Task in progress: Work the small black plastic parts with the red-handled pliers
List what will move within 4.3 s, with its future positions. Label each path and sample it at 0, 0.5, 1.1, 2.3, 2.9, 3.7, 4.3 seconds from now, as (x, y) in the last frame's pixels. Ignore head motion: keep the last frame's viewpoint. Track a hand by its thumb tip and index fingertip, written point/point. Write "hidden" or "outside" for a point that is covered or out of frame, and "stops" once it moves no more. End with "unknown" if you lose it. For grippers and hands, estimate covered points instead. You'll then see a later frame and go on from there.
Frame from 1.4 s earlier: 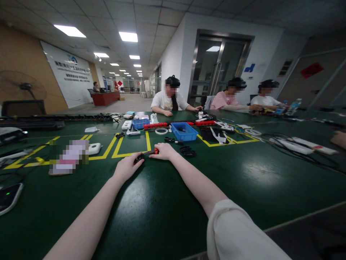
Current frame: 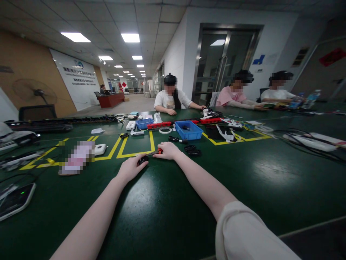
red-handled pliers: (157, 152) (157, 152) (157, 150) (161, 158) (164, 155) (162, 154) (161, 156)
left hand: (147, 161)/(146, 154) (147, 160)/(145, 155) (147, 162)/(146, 155) (146, 163)/(145, 154) (142, 161)/(145, 156) (138, 160)/(145, 157) (141, 162)/(147, 157)
right hand: (153, 157)/(160, 151) (153, 157)/(160, 151) (155, 151)/(159, 147) (164, 163)/(170, 156) (164, 159)/(169, 154) (164, 158)/(168, 151) (163, 161)/(167, 154)

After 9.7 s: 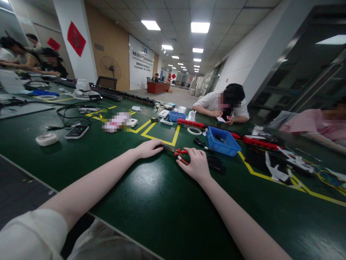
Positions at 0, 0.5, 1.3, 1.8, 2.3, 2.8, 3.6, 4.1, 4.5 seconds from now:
right hand: (179, 159)/(183, 150) (180, 158)/(184, 149) (179, 160)/(183, 149) (177, 159)/(183, 150) (129, 169)/(133, 149) (106, 178)/(98, 165) (146, 165)/(143, 155) (178, 159)/(184, 149) (178, 161)/(187, 156)

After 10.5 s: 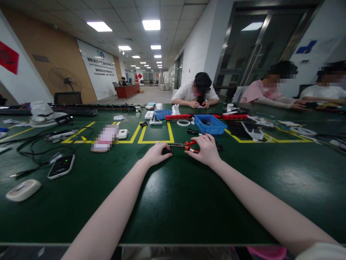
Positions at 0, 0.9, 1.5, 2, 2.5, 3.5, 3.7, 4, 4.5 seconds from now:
right hand: (187, 151)/(191, 141) (185, 153)/(189, 144) (185, 154)/(188, 145) (184, 156)/(188, 147) stops

